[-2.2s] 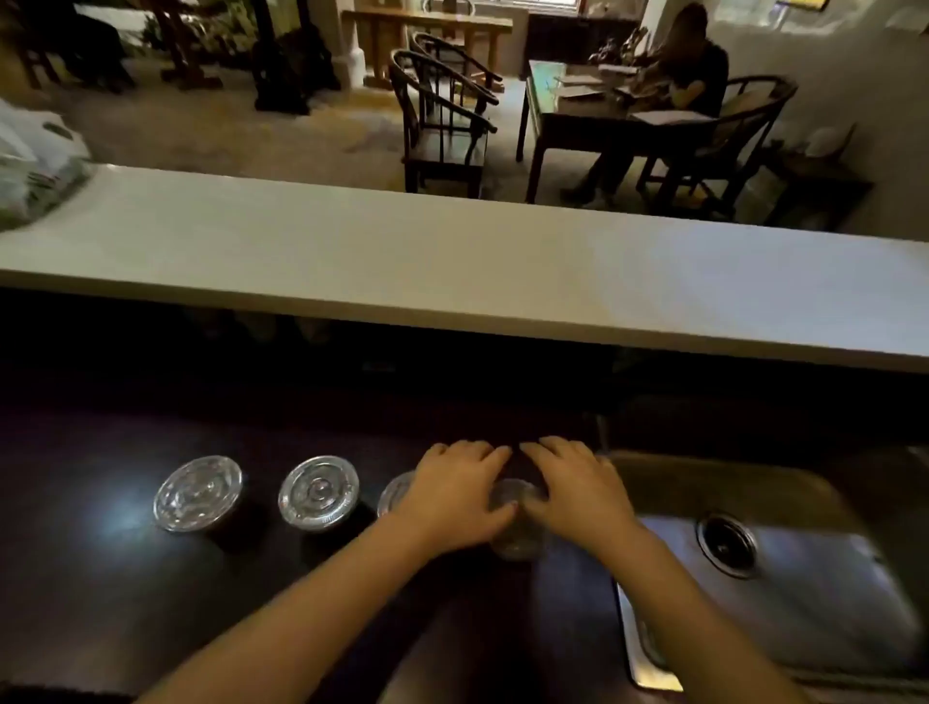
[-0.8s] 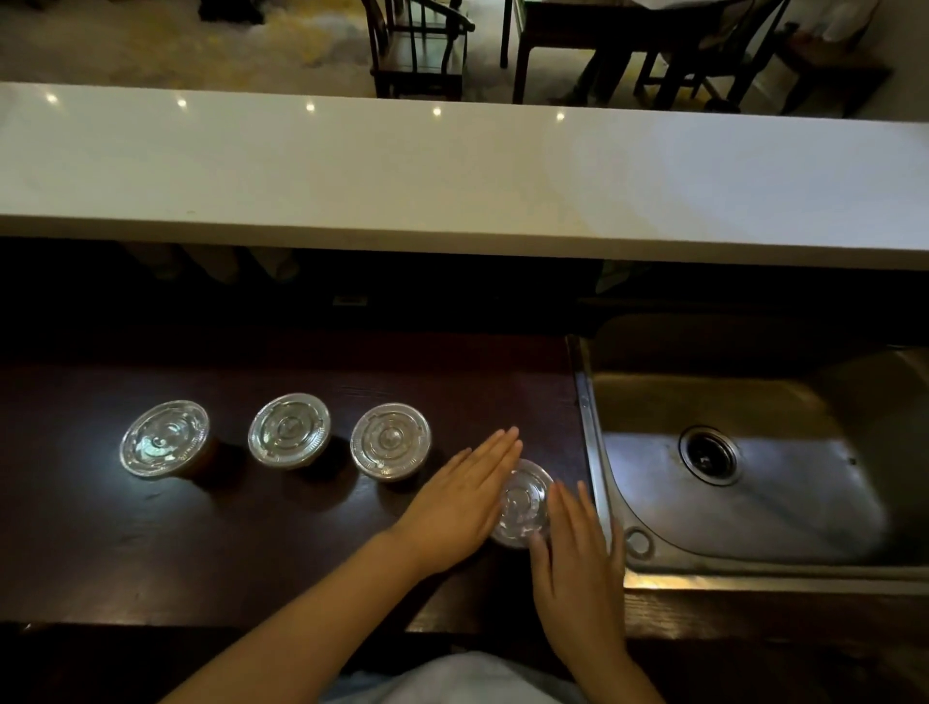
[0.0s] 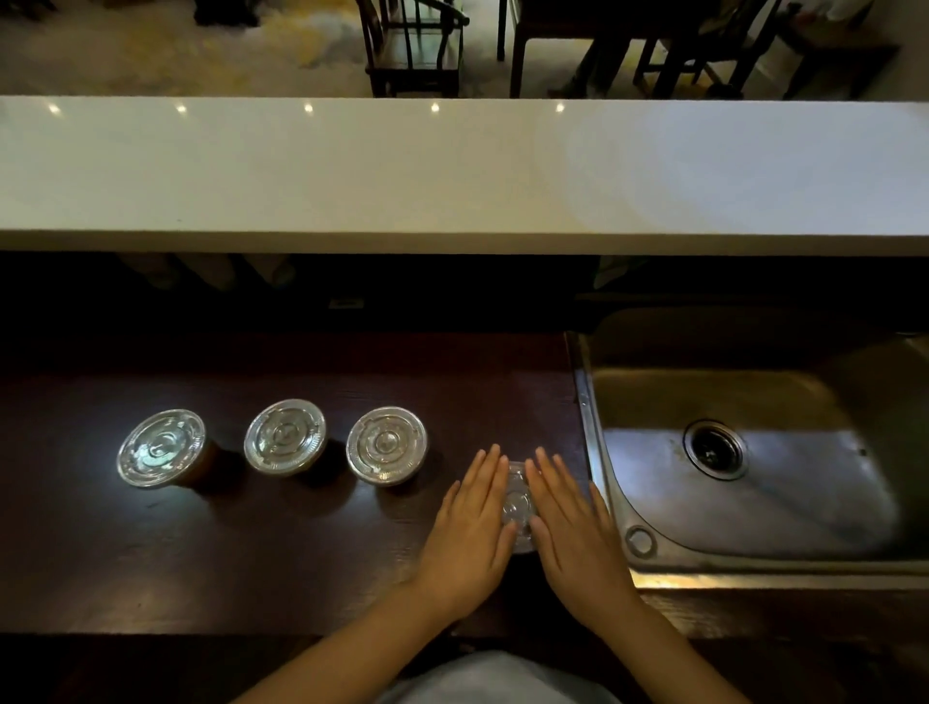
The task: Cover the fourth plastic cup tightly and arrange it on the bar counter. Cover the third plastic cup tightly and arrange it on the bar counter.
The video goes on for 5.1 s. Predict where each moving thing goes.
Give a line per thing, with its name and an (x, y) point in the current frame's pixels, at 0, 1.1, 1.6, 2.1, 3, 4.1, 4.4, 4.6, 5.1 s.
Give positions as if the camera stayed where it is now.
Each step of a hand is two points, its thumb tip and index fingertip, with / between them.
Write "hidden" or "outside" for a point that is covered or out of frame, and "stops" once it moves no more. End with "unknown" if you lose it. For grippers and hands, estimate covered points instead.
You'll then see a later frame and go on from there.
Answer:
lidded plastic cup of yellow drink: (518, 507) (542, 435) (501, 461) (500, 473) (514, 435) (511, 449) stops
lidded plastic cup of brown drink: (388, 449) (388, 449) (388, 449) (388, 449) (388, 449) (397, 450) (403, 508) stops
left hand: (517, 519)/(504, 452) (531, 464)/(511, 392) (494, 498)/(512, 439) (500, 519)/(516, 456) (446, 447)/(491, 448) (379, 484)/(372, 443) (369, 553)/(380, 497) (368, 549)/(375, 485) (361, 536)/(379, 473)
right hand: (528, 511)/(527, 456) (578, 445)/(575, 428) (525, 489)/(501, 470) (527, 504)/(503, 481) (530, 462)/(521, 449) (399, 445)/(406, 396) (403, 520)/(422, 471) (402, 534)/(417, 477) (394, 530)/(425, 493)

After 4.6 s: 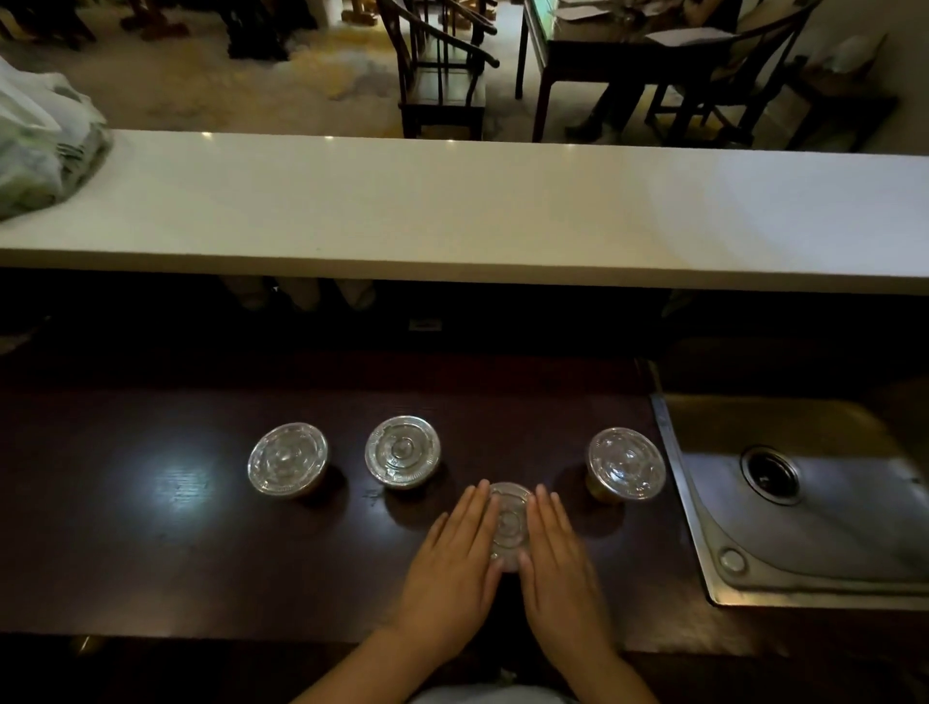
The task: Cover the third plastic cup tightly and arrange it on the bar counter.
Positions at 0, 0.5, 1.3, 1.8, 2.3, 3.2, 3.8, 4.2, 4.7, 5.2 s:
lidded plastic cup of brown drink: (509, 525) (511, 525) (508, 530) (509, 533) (519, 490) (487, 508) (495, 498) (517, 446) (514, 467) (516, 469)
left hand: (496, 561)/(493, 500) (489, 548)/(499, 488) (501, 559)/(487, 495) (494, 563)/(496, 495) (494, 506)/(476, 444) (497, 550)/(503, 486) (501, 546)/(507, 476) (462, 474)/(484, 464) (457, 480)/(494, 492) (456, 484)/(494, 489)
right hand: (524, 547)/(531, 493) (525, 542)/(538, 508) (530, 536)/(530, 495) (533, 559)/(524, 543) (545, 497)/(547, 492) (493, 527)/(484, 526) (514, 518)/(504, 511) (551, 449)/(553, 446) (526, 491)/(525, 498) (520, 512)/(515, 492)

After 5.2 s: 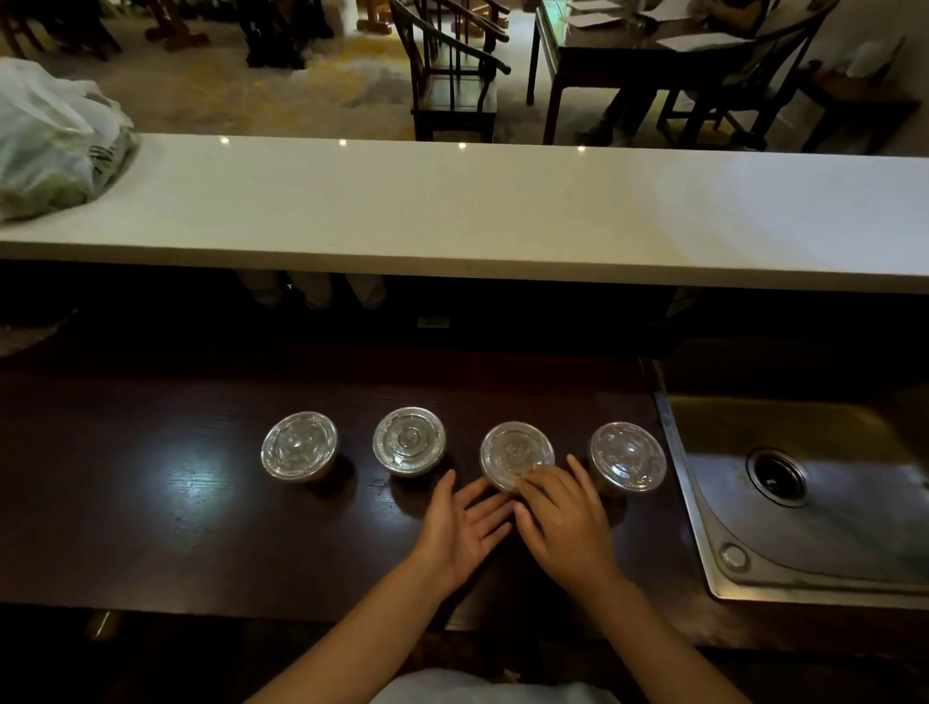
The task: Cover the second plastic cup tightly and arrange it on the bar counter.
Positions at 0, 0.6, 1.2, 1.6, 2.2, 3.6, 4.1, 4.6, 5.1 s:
lidded plastic cup of dark green drink: (409, 444) (411, 439) (410, 501) (410, 512) (410, 516) (388, 434) (374, 423) (358, 451) (399, 396)
left hand: (459, 472)/(496, 478) (408, 450)/(394, 406) (398, 521)/(394, 473) (388, 517)/(401, 462) (405, 539)/(386, 481) (343, 478)/(326, 433) (346, 462)/(363, 393) (351, 513)/(370, 438) (339, 443)/(349, 410)
right hand: (521, 499)/(517, 480) (415, 448)/(419, 401) (414, 521)/(424, 472) (424, 524)/(435, 490) (427, 512)/(418, 464) (422, 441)/(425, 431) (413, 433)/(393, 434) (398, 457)/(379, 463) (429, 407)/(429, 396)

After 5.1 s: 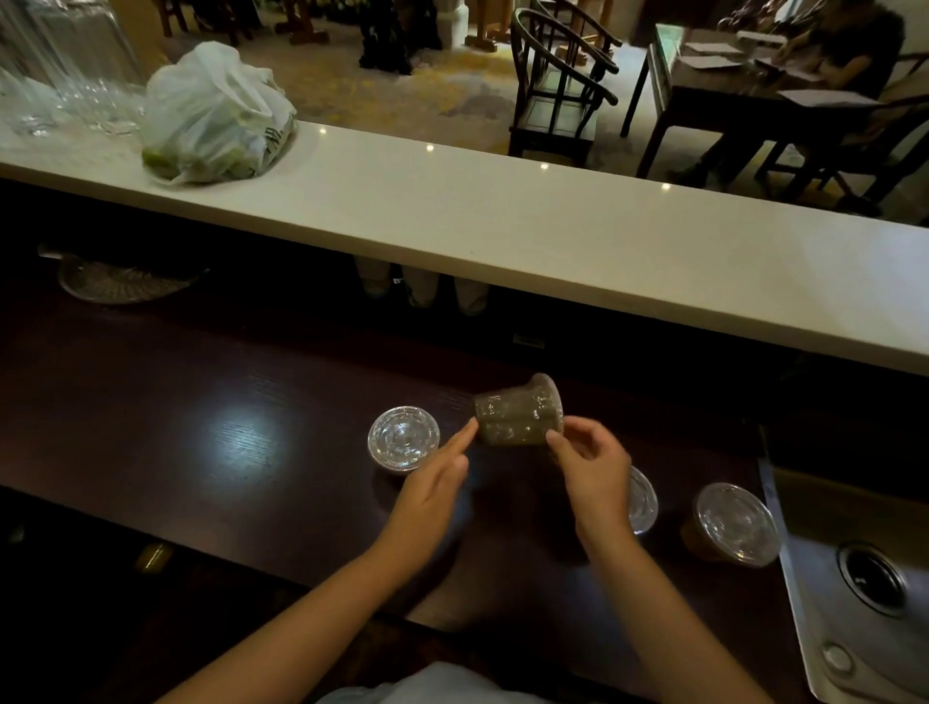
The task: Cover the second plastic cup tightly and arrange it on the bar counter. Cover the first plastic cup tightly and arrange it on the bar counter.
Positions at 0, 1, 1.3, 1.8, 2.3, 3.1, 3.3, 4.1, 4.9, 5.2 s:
lidded plastic cup of dark green drink: (520, 412) (499, 465) stops
lidded plastic cup of reddish drink: (404, 441) (404, 441) (404, 441) (404, 438) (409, 441) (379, 437) (383, 440) (379, 438) (375, 325) (373, 318)
left hand: (473, 450)/(477, 418) (434, 469)/(481, 469) (432, 473)/(477, 468) (395, 434)/(405, 415) (390, 442)/(403, 401) (368, 445)/(368, 402) (372, 444)/(370, 408) (369, 464)/(368, 414) (318, 338)/(328, 304) (324, 330)/(351, 278)
right hand: (548, 430)/(554, 420) (503, 512)/(499, 493) (503, 529)/(500, 491) (448, 456)/(447, 423) (412, 438)/(435, 422) (389, 448)/(398, 404) (391, 452)/(400, 409) (392, 459)/(386, 447) (408, 338)/(406, 334) (418, 336)/(399, 339)

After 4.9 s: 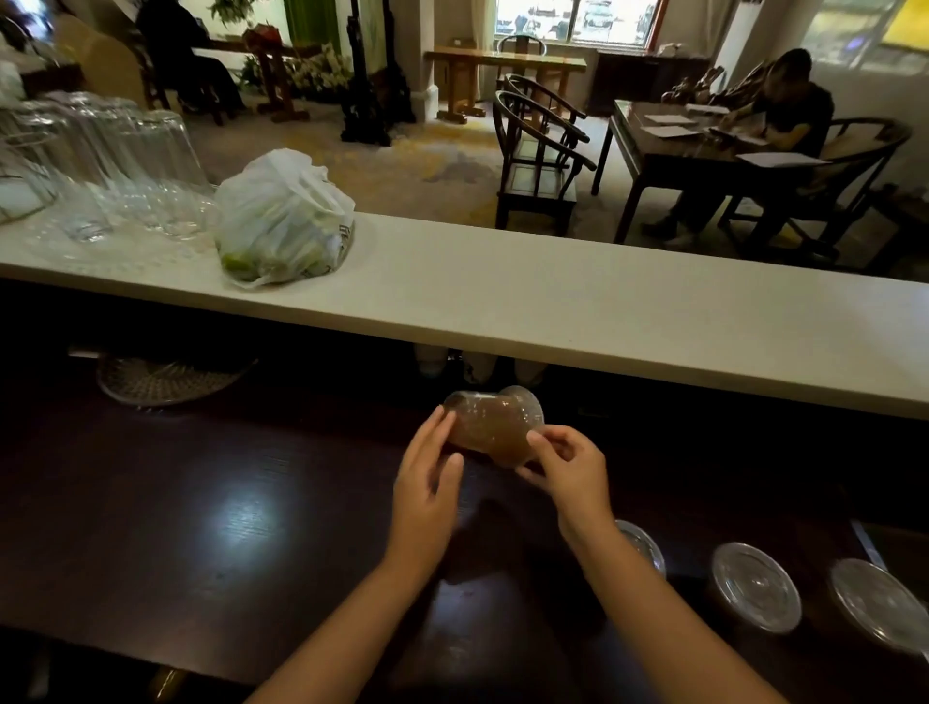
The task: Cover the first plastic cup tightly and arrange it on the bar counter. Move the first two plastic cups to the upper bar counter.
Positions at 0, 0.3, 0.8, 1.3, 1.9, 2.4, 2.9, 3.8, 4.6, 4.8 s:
lidded plastic cup of dark green drink: (634, 553) (634, 553) (634, 553) (634, 553) (634, 553) (634, 553) (634, 553) (607, 549) (620, 246) (596, 234)
lidded plastic cup of reddish drink: (496, 425) (499, 420) (494, 466) (518, 445) (505, 490) (506, 535) (508, 536) (505, 530) (518, 229) (513, 224)
left hand: (460, 451)/(457, 410) (476, 445)/(490, 386) (483, 494)/(508, 438) (473, 487)/(485, 429) (446, 493)/(476, 497) (446, 528)/(483, 533) (500, 554)/(478, 487) (504, 570)/(514, 516) (522, 258)/(522, 200) (515, 246)/(517, 198)
right hand: (528, 436)/(527, 433) (542, 434)/(519, 437) (543, 476)/(506, 493) (543, 463)/(543, 457) (525, 515)/(523, 513) (520, 572)/(519, 561) (560, 569)/(577, 509) (596, 587)/(610, 536) (608, 268)/(631, 219) (587, 251)/(603, 210)

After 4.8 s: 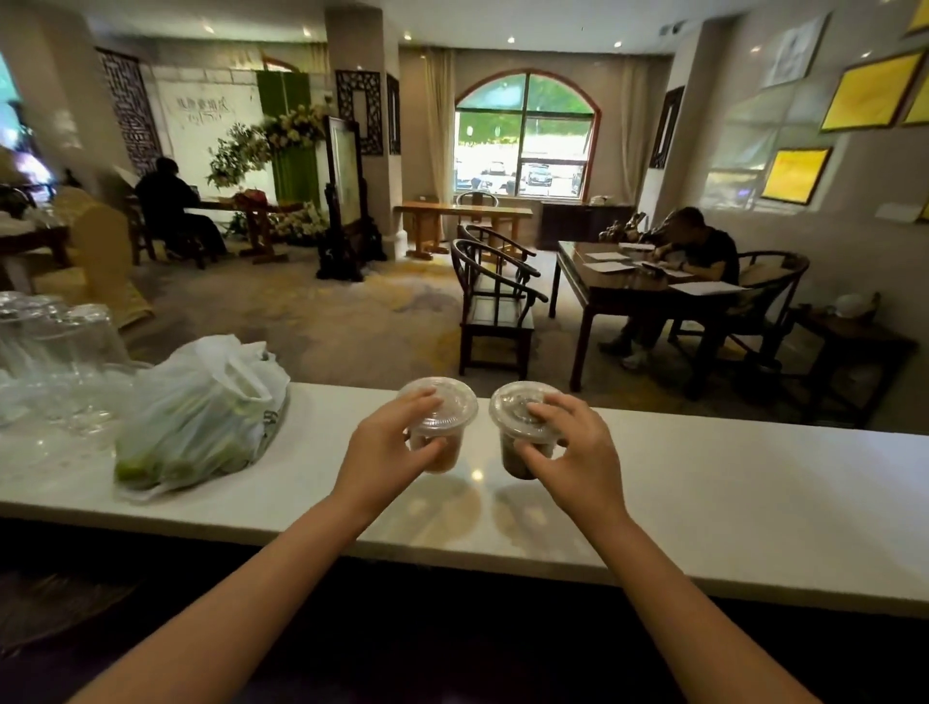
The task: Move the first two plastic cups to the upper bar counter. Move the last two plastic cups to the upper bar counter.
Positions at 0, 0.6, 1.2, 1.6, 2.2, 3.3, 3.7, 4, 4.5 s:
lidded plastic cup of yellow drink: outside outside outside outside outside outside outside (839, 582) (712, 476)
lidded plastic cup of brown drink: outside outside outside outside outside outside outside (754, 593) (645, 478)
lidded plastic cup of dark green drink: (525, 428) (524, 443) stops
lidded plastic cup of reddish drink: (437, 422) (442, 440) stops
left hand: (441, 445)/(440, 396) (445, 460)/(444, 414) (432, 457)/(427, 400) (528, 682)/(503, 665) outside outside outside (765, 630)/(739, 572) (657, 506)/(646, 459)
right hand: (518, 446)/(530, 404) (516, 462)/(527, 423) (530, 466)/(553, 421) (602, 679)/(625, 666) outside outside outside (822, 621)/(833, 553) (699, 484)/(715, 436)

